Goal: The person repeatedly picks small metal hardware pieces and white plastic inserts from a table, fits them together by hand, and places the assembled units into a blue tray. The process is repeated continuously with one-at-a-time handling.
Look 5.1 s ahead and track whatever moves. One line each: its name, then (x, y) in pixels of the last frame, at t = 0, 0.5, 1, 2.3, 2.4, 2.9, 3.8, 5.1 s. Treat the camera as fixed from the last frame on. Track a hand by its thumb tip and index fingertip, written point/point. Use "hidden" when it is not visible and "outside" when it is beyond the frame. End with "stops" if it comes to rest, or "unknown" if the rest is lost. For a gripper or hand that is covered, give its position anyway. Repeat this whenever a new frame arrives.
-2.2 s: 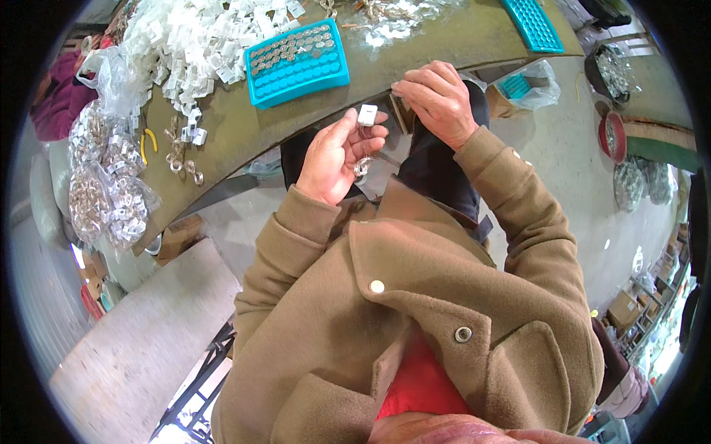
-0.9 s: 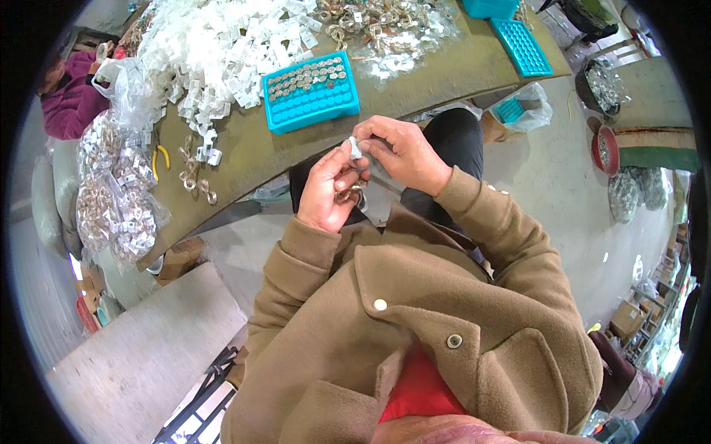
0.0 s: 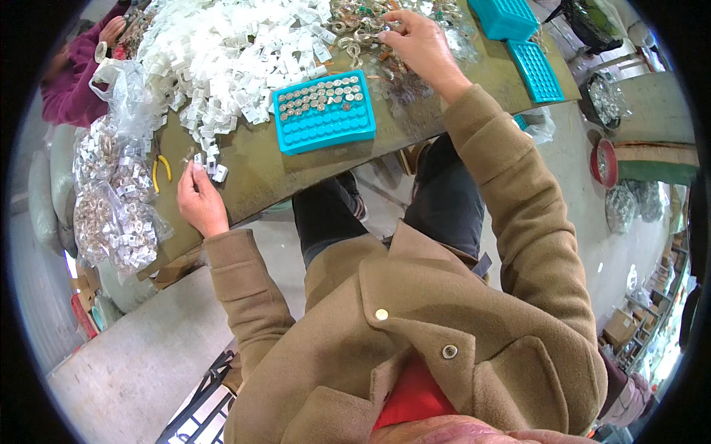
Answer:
coiled LED wire with green circuit board: hidden (395, 41) (365, 114) (372, 189) (368, 194) (362, 181) (345, 183) (360, 196)
left hand: (195, 167)/(189, 162) (265, 161)/(263, 135) (367, 137)/(367, 127) (366, 183)/(370, 184) (368, 185)/(372, 184) (360, 189)/(360, 186) (335, 193)/(333, 185) (222, 115)/(219, 108)
right hand: (382, 35)/(385, 22) (406, 28)/(405, 17) (364, 118)/(364, 97) (382, 188)/(384, 175) (379, 184)/(383, 165) (365, 181)/(367, 181) (349, 166)/(351, 163) (354, 168)/(358, 165)

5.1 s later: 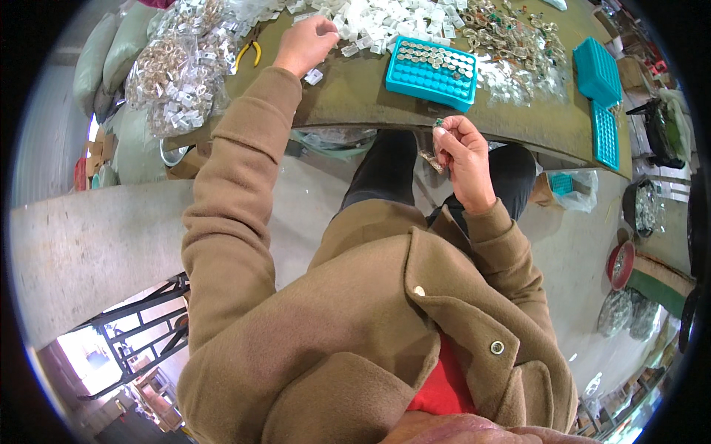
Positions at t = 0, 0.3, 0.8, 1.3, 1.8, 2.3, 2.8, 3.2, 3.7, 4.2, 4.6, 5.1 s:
coiled LED wire with green circuit board: (432, 155) (431, 160) (420, 138) (422, 139) (430, 148) (417, 151) (425, 148) (433, 142) (446, 134) (438, 125) (439, 123) (424, 123)
white hinged plastic battery case: hidden (343, 28) (379, 54) (418, 101) (407, 96) (412, 92) (424, 95) (411, 101) (399, 94) (386, 84) (390, 92) (411, 92)
left hand: (337, 35)/(334, 29) (349, 32)/(341, 20) (373, 51)/(370, 46) (411, 111)/(420, 100) (397, 103)/(412, 92) (402, 104)/(410, 88) (414, 110)/(421, 95) (408, 102)/(415, 97) (392, 98)/(401, 92) (385, 90)/(389, 80) (373, 92)/(389, 88) (404, 102)/(413, 98)
right hand: (438, 129)/(442, 128) (437, 134)/(440, 134) (425, 111)/(427, 111) (425, 109)/(426, 108) (435, 108)/(434, 113) (425, 111)/(423, 111) (423, 113)/(424, 115) (423, 120)/(425, 106) (424, 116)/(425, 110) (415, 107)/(419, 106) (417, 111)/(423, 108) (476, 92)/(478, 90)

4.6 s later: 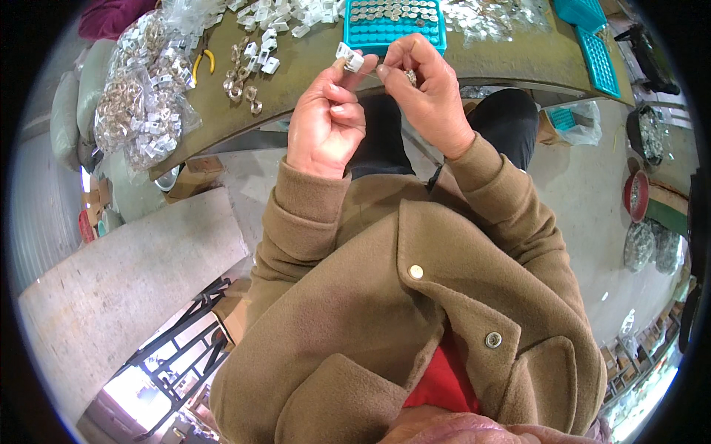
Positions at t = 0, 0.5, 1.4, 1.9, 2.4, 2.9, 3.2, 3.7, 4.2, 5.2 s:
coiled LED wire with green circuit board: (411, 77) (398, 82) (415, 84) (415, 94) (395, 98) (402, 96) (406, 96) (417, 90) (417, 89) (422, 102)
white hinged plastic battery case: (350, 58) (375, 52) (390, 44) (398, 50) (392, 46) (393, 52) (393, 49) (393, 45) (395, 42) (414, 52)
left hand: (331, 62)/(347, 55) (369, 65)/(379, 58) (382, 56)/(395, 51) (392, 62)/(399, 53) (394, 65)/(394, 53) (393, 69)/(397, 57) (391, 64)/(395, 56) (385, 51)/(395, 55) (396, 55)/(402, 50) (406, 72)/(407, 55)
right hand: (383, 70)/(389, 65) (445, 36)/(448, 33) (428, 28)/(425, 23) (406, 55)/(413, 44) (402, 57)/(409, 50) (409, 61)/(408, 56) (413, 62)/(405, 56) (431, 19)/(427, 14) (417, 43)/(418, 33) (417, 56)/(421, 41)

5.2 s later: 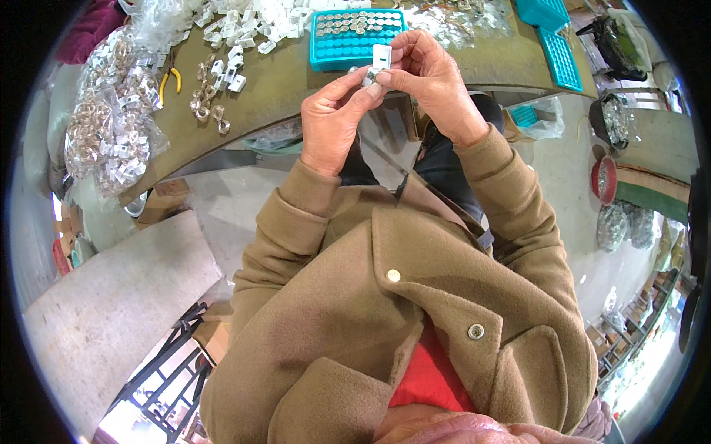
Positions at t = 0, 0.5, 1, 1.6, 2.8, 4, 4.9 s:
coiled LED wire with green circuit board: (388, 113) (390, 120) (390, 129) hidden (394, 142) (387, 133) hidden
white hinged plastic battery case: (379, 64) (382, 72) (382, 83) (404, 103) (407, 105) (395, 96) (293, 53)
left hand: (372, 85)/(372, 68) (360, 82)/(379, 78) (358, 85)/(375, 84) (388, 94)/(401, 102) (392, 96)/(412, 104) (388, 93)/(400, 98) (298, 61)/(290, 56)
right hand: (383, 69)/(386, 53) (380, 69)/(377, 79) (384, 76)/(365, 72) (406, 114)/(403, 90) (440, 86)/(441, 82) (411, 97)/(410, 93) (436, 11)/(431, 7)

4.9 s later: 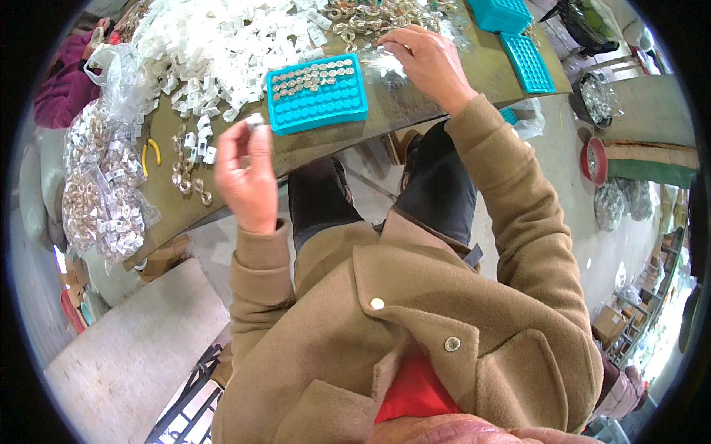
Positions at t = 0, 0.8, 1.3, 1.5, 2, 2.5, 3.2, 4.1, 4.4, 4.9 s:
white hinged plastic battery case: (254, 121) (186, 141) (186, 141) (186, 141) (186, 141) hidden hidden hidden hidden hidden
coiled LED wire with green circuit board: hidden (362, 36) (336, 129) (323, 130) (315, 142) (310, 168) (325, 188) (322, 199) (315, 193) (322, 186)
white hinged plastic battery case: hidden hidden hidden hidden hidden hidden (289, 142) (291, 138) (299, 133) (285, 149)
left hand: (260, 130)/(253, 125) (234, 136)/(225, 112) (337, 140)/(328, 139) (322, 140)/(319, 140) (311, 148)/(309, 147) (234, 118)/(228, 105) (296, 158)/(291, 137) (287, 158)/(284, 135) (298, 155)/(294, 130) (282, 152)/(290, 143)
right hand: (389, 45)/(384, 41) (372, 40)/(364, 33) (343, 119)/(339, 109) (331, 117)/(336, 112) (319, 139)/(319, 134) (308, 145)/(311, 142) (302, 152)/(302, 149) (308, 157)/(306, 158) (306, 150)/(306, 151) (307, 162)/(304, 151)

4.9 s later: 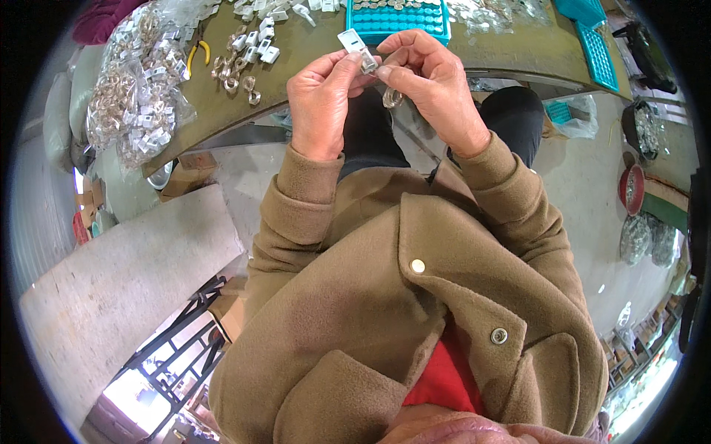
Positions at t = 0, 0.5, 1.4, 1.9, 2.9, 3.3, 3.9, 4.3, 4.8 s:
coiled LED wire with green circuit board: (392, 95) (388, 92) (419, 85) (418, 61) (410, 67) (410, 68) (416, 68) (415, 78) hidden
white hinged plastic battery case: (359, 52) (354, 52) (390, 57) (391, 28) (393, 32) (388, 34) (388, 33) (396, 37) (403, 40)
left hand: (355, 55)/(363, 52) (344, 55)/(356, 49) (389, 65)/(395, 61) (383, 41)/(395, 36) (391, 51)/(394, 40) (379, 41)/(390, 43) (386, 47)/(396, 43) (395, 53)/(402, 47) (397, 60)/(397, 44)
right hand: (383, 67)/(381, 56) (383, 70)/(381, 59) (440, 2)/outside (434, 3)/outside (405, 44)/(407, 40) outside (420, 23)/(417, 14) (410, 42)/(406, 36) (406, 49)/(414, 28)

